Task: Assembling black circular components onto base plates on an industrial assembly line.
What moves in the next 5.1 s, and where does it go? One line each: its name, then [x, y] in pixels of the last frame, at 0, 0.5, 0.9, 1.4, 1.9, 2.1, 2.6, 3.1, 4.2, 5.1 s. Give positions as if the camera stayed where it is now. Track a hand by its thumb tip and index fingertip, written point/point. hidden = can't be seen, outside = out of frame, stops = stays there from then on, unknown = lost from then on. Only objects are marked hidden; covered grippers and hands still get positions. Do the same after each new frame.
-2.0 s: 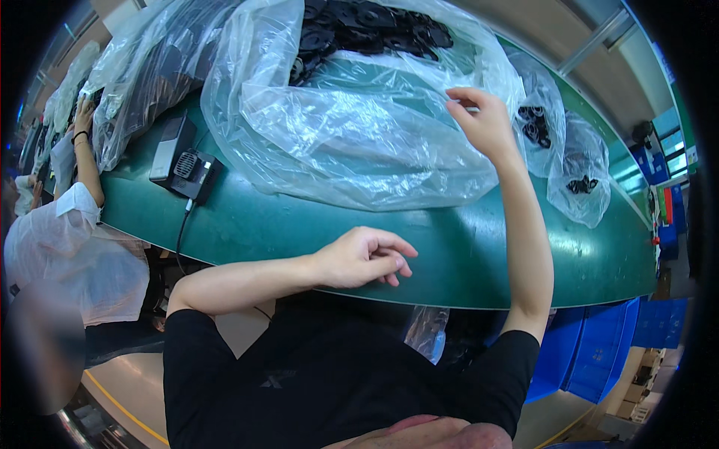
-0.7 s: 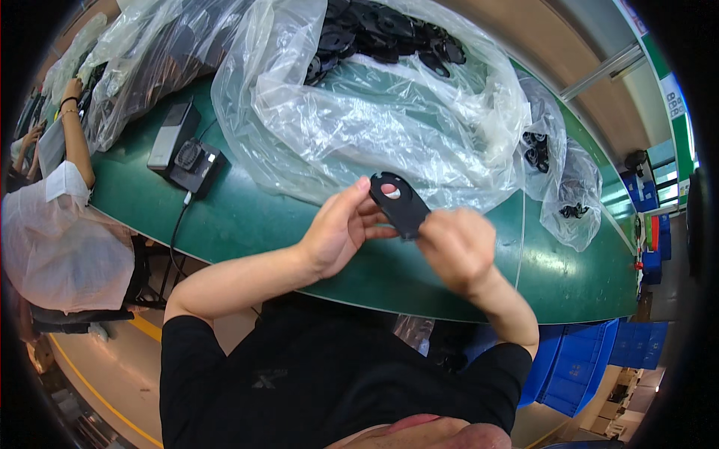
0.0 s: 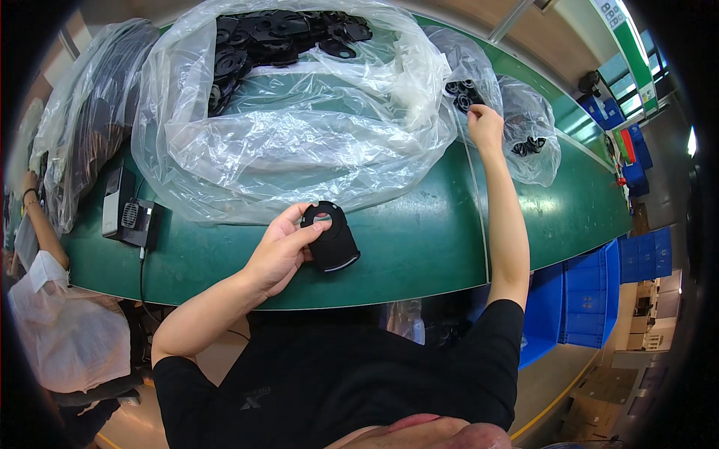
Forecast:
black base plate with round hole: [330, 237] [327, 229] [334, 232] [323, 240] [349, 244] [352, 244] [342, 256] stops
black circular insert: hidden [462, 98] [362, 195] [322, 210] [349, 220] [353, 221] [339, 238] stops
thin black ring: hidden hidden hidden hidden hidden hidden hidden hidden [479, 174] [393, 234]
left hand: [321, 220]/[325, 209] [314, 212]/[326, 205] [313, 212]/[330, 202] [324, 220]/[335, 203] [345, 235]/[356, 216] [348, 231]/[358, 213] [329, 240]/[340, 230] stops
right hand: [468, 110]/[471, 106] [465, 103]/[467, 99] [378, 209]/[374, 193] [343, 244]/[334, 221] [363, 217]/[357, 208] [368, 219]/[362, 211] [368, 226]/[363, 217] [517, 148]/[522, 150] [491, 175]/[487, 174] [391, 248]/[400, 212]

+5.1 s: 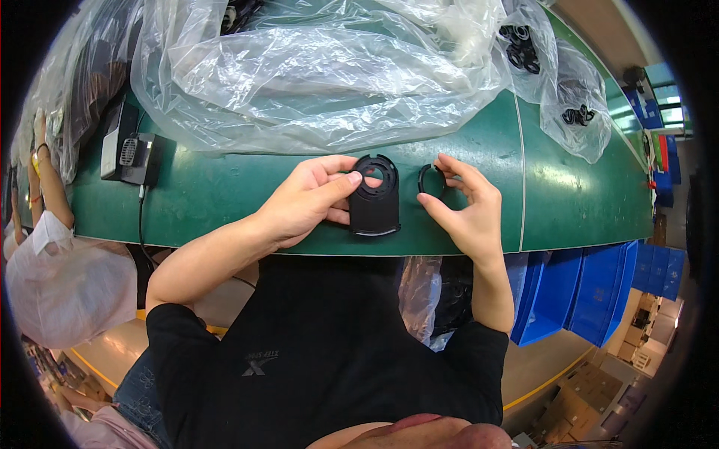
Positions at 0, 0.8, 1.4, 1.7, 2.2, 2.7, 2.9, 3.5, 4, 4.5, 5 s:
black base plate with round hole: [374, 198] [378, 207] [374, 216] [370, 220] [372, 220] [371, 217] [371, 217] [369, 220] [369, 208] [376, 201] [374, 202]
thin black ring: [431, 181] [382, 183] [384, 189] [380, 197] [382, 197] [382, 196] [382, 195] [380, 197] [381, 180] stops
left hand: [360, 174]/[375, 170] [368, 188]/[389, 172] [370, 186]/[386, 193] [369, 193]/[377, 198] [369, 196]/[375, 183] [368, 193]/[376, 182] [367, 192]/[371, 178] [365, 193]/[368, 186] [366, 180]/[374, 174] [362, 174]/[377, 168] [361, 177]/[378, 168]
right hand: [427, 196]/[443, 157] [384, 205]/[395, 161] [388, 189]/[394, 162] [386, 187]/[379, 173] [389, 187]/[387, 173] [381, 186]/[378, 175] [386, 185]/[382, 173] [381, 186]/[377, 175] [379, 209]/[394, 165] [389, 197]/[408, 154] [384, 201]/[397, 158]

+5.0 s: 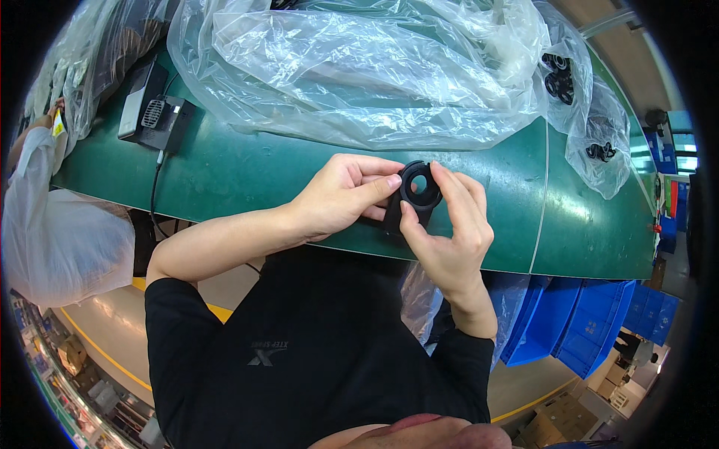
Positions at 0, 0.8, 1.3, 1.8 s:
black circular insert: [419, 184] [421, 193] [421, 199] [415, 201]
thin black ring: [421, 185] [424, 194] [423, 198] [417, 199]
left hand: [397, 178]/[412, 171] [401, 185]/[416, 178] [407, 198]/[417, 186] [400, 191]/[410, 187]
right hand: [416, 206]/[439, 166] [420, 216]/[443, 171] [422, 221]/[442, 176] [421, 209]/[442, 171]

